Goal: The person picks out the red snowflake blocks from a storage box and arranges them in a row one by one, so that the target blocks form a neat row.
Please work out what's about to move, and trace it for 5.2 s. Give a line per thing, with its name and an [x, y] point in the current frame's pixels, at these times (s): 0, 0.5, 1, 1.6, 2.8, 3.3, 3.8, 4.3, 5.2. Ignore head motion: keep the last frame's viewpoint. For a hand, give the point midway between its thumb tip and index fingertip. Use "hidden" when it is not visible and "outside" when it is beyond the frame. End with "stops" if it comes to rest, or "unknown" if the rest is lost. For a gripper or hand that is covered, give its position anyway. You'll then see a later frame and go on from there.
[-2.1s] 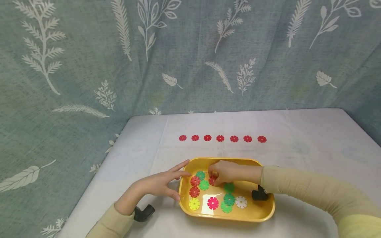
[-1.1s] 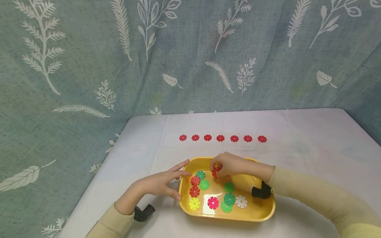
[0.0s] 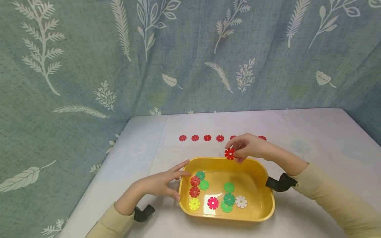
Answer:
red snowflake block: [230, 153] [247, 141] [266, 129] [274, 131] [275, 138] stops
right hand: [223, 153] [240, 140] [258, 129] [266, 130] [270, 139] [272, 134] [254, 125] [226, 142] [192, 178]

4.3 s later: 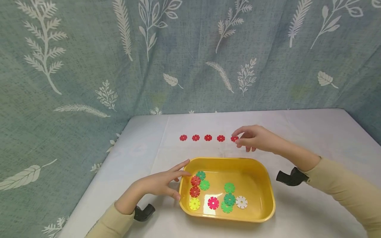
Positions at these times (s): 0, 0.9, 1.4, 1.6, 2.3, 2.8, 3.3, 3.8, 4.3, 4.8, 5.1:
red snowflake block: [195, 181] [195, 181] [195, 181] [195, 182] [197, 186] [202, 177] [213, 166] [227, 155] [251, 145] [277, 137] [286, 135]
right hand: [227, 142] [193, 177] [186, 180] [186, 182] [190, 183] [195, 175] [206, 164] [222, 153] [245, 144] [271, 135] [279, 134]

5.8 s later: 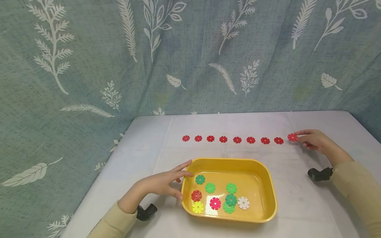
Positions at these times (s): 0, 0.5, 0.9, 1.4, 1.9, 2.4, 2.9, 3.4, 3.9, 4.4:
right hand: [287, 137] [288, 139] [289, 139] [291, 131] [278, 129] [251, 137] [226, 156] [206, 177] [197, 190] [189, 196]

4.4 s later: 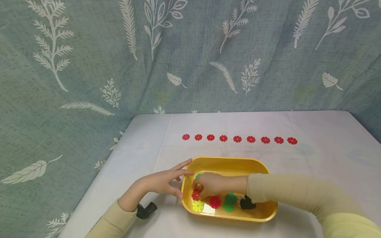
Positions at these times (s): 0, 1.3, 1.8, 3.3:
red snowflake block: [196, 195] [207, 191] [214, 184] [273, 137]
right hand: [189, 195] [202, 188] [209, 181] [268, 135]

